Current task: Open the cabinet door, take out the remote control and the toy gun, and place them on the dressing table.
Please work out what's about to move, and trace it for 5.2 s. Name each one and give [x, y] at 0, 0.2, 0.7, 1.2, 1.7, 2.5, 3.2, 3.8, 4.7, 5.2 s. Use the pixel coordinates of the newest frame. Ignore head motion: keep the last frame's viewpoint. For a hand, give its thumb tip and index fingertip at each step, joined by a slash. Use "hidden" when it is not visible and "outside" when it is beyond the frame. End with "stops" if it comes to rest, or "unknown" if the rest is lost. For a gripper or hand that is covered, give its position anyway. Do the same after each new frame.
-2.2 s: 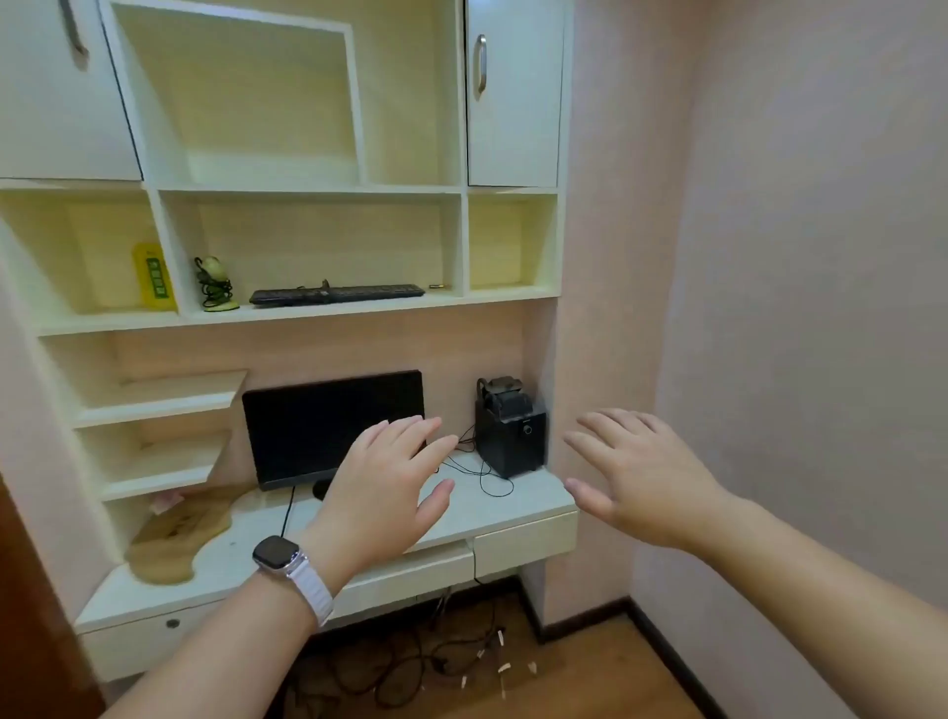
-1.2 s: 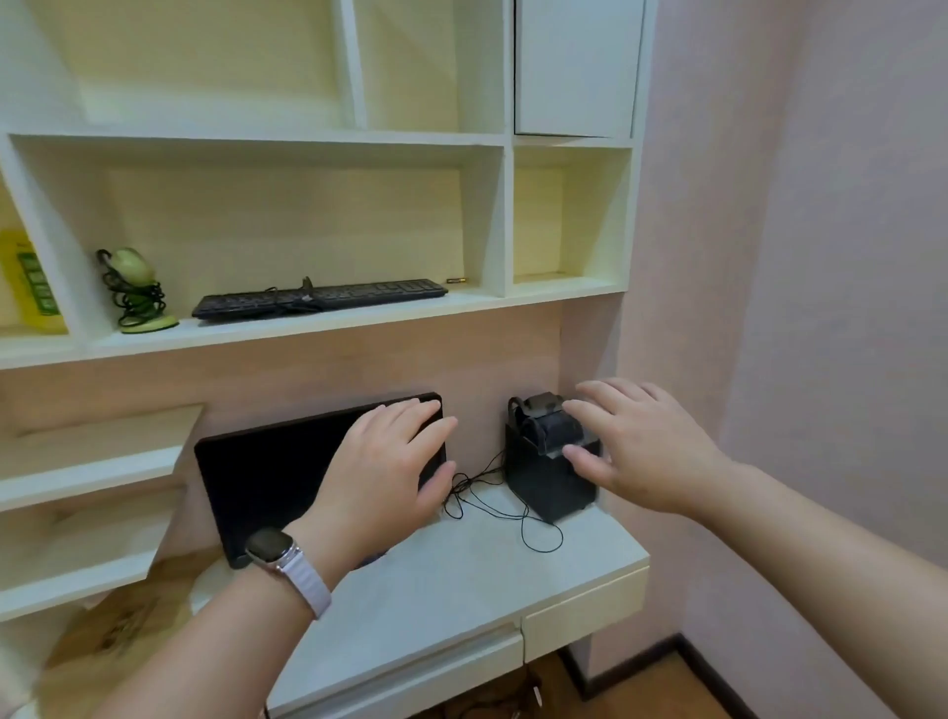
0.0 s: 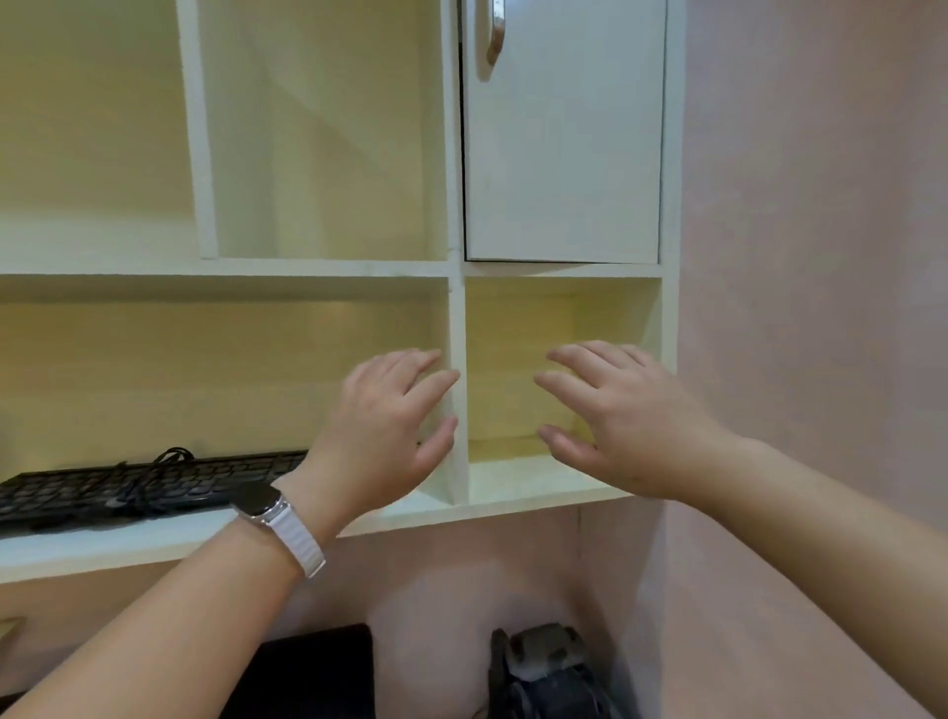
white cabinet door with metal handle: [564, 122] [564, 122] [564, 122] [556, 93] [615, 37] [788, 33] [793, 64] stops
small black remote with four colored buttons: hidden hidden hidden hidden hidden hidden hidden hidden [503, 176] [493, 194]
white and purple toy gun: hidden hidden hidden hidden hidden [600, 218] [590, 220] [574, 224] [578, 163] [626, 157]
left hand: [447, 418]/[445, 381] [434, 350]/[433, 314] [462, 305]/[452, 265] [463, 309]/[452, 268] [484, 323]/[482, 284] [531, 316]/[529, 275] [529, 211]/[512, 196] [473, 207]/[468, 216] [481, 205]/[478, 201] [479, 231]/[468, 183]
right hand: [547, 426]/[553, 386] [505, 349]/[514, 307] [475, 254]/[467, 214] [468, 251]/[475, 219] [558, 229]/[568, 194] [858, 206]/[864, 191] [612, 219]/[607, 193] [603, 200]/[590, 191] [632, 155]/[634, 137] [627, 216]/[648, 216]

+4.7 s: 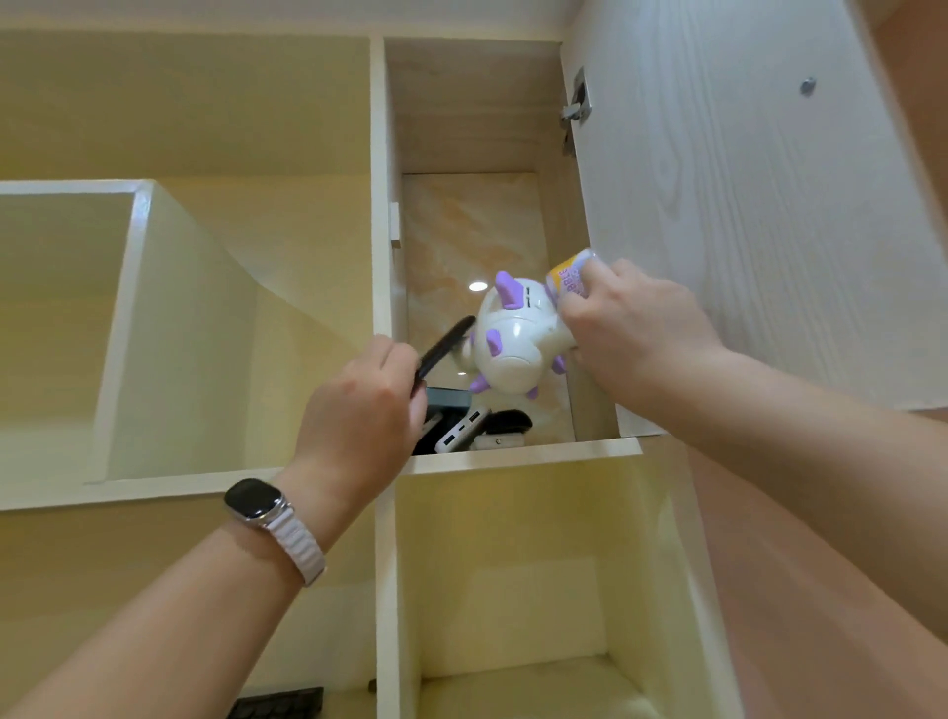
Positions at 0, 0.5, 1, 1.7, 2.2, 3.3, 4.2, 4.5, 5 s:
small black remote with four colored buttons: [432, 359] [392, 389] [401, 475] outside hidden hidden hidden hidden hidden
white and purple toy gun: [521, 335] [558, 329] [627, 403] outside hidden hidden hidden hidden hidden
left hand: [411, 392]/[403, 390] [388, 431]/[372, 377] [435, 514]/[439, 502] outside unknown
right hand: [581, 320]/[582, 301] [576, 394]/[603, 393] [604, 486]/[610, 473] outside unknown

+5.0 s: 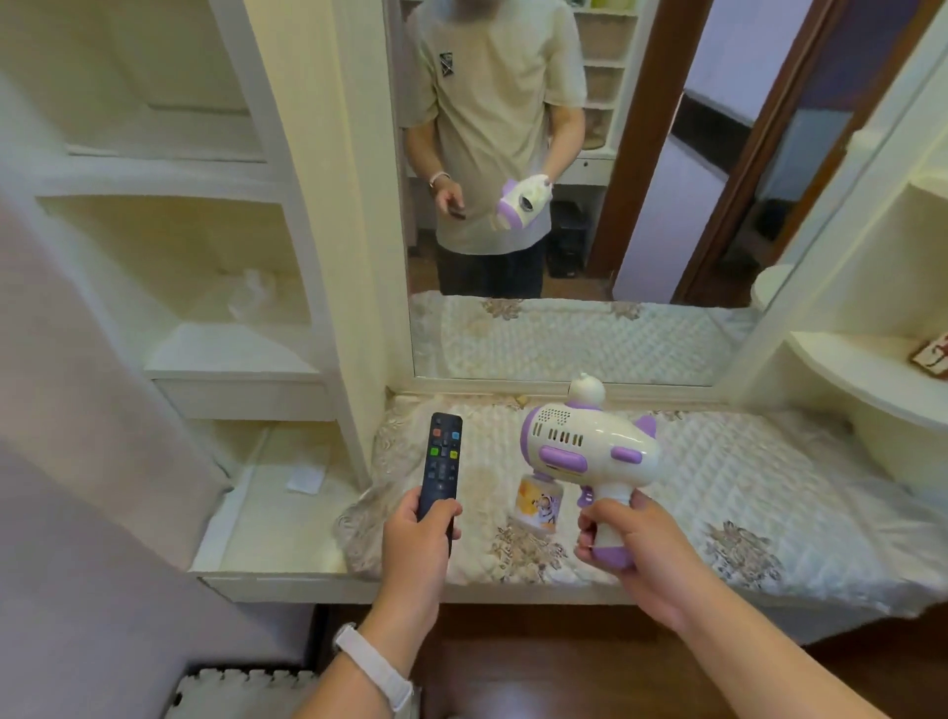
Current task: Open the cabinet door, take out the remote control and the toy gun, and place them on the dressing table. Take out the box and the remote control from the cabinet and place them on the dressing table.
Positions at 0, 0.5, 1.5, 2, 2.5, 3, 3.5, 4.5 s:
small black remote with four colored buttons: [440, 477] [423, 437] [431, 428] [433, 432] [434, 434] [434, 434] hidden hidden
white and purple toy gun: [588, 454] [538, 418] [489, 410] [497, 415] [498, 410] [498, 410] hidden hidden
left hand: [455, 502]/[455, 489] [433, 452]/[435, 445] [441, 431]/[438, 429] [434, 450]/[432, 437] [449, 449]/[435, 438] [287, 714]/[258, 691] unknown
right hand: [582, 518]/[585, 501] [535, 460]/[535, 451] [495, 432]/[491, 436] [522, 437]/[522, 436] [497, 435]/[496, 432] [341, 645]/[317, 606] unknown

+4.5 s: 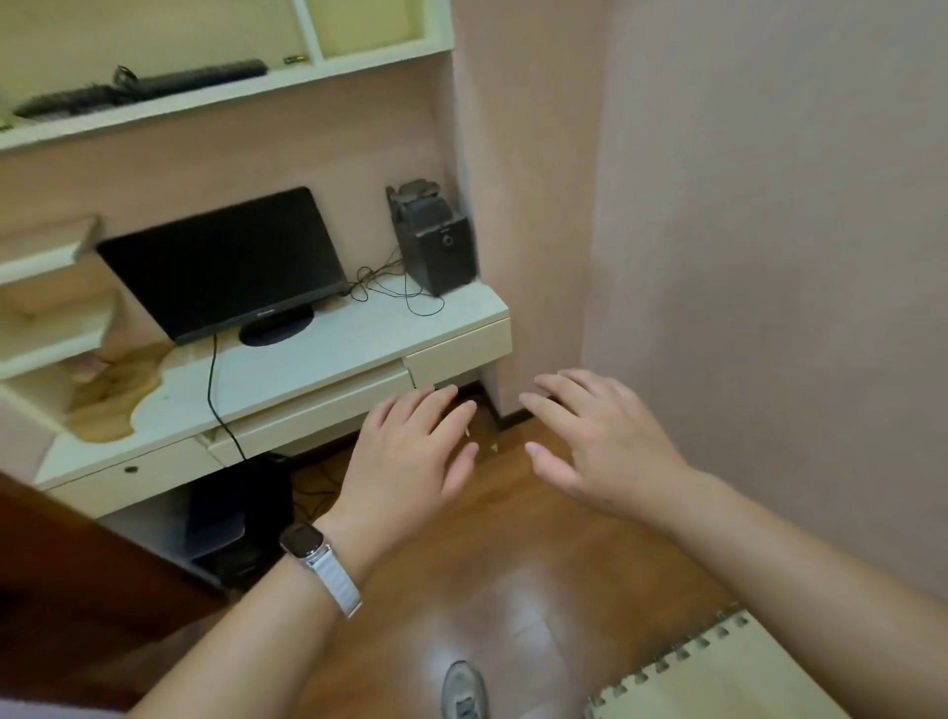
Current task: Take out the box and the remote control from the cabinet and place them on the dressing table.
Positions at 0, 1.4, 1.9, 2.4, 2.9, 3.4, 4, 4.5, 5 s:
left hand: [467, 447]/[462, 408] [339, 173]/[337, 157] [374, 76]/[369, 59] outside outside outside outside outside outside
right hand: [534, 445]/[533, 401] [379, 171]/[388, 160] [413, 64]/[418, 53] outside outside outside outside outside outside

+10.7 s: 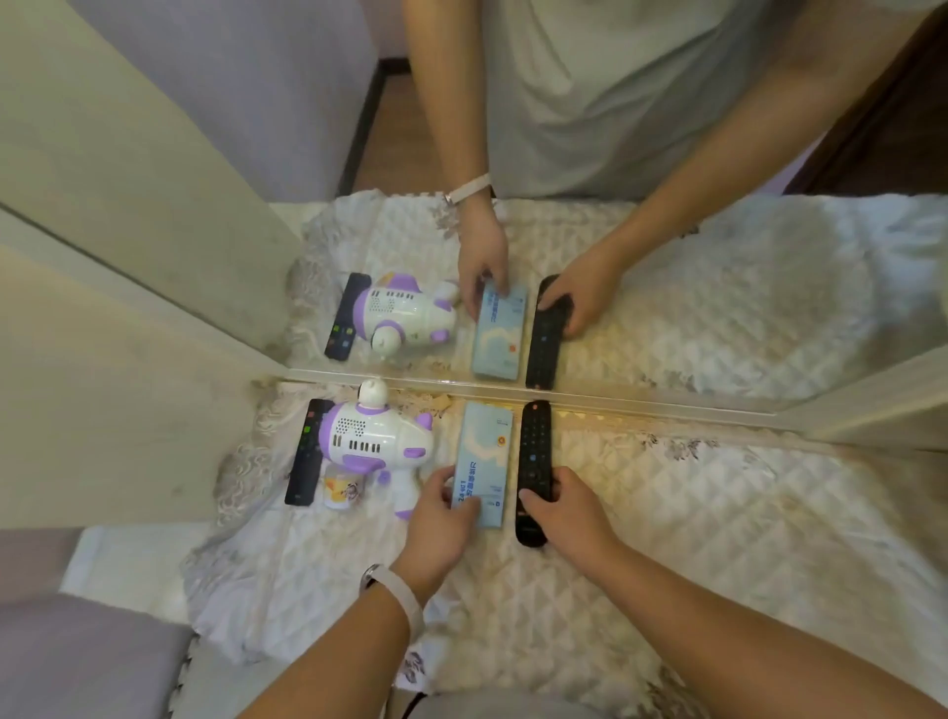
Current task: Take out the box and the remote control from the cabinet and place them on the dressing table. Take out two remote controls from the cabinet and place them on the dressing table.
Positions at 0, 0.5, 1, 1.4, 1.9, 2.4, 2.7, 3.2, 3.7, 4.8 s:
large black remote with red power button: [533, 473] [540, 489] [470, 611] hidden hidden hidden hidden hidden hidden hidden
left hand: [473, 498]/[464, 476] [463, 538]/[446, 495] outside outside outside unknown
right hand: [523, 489]/[535, 477] [544, 488]/[557, 474] outside/[305, 691] outside outside unknown

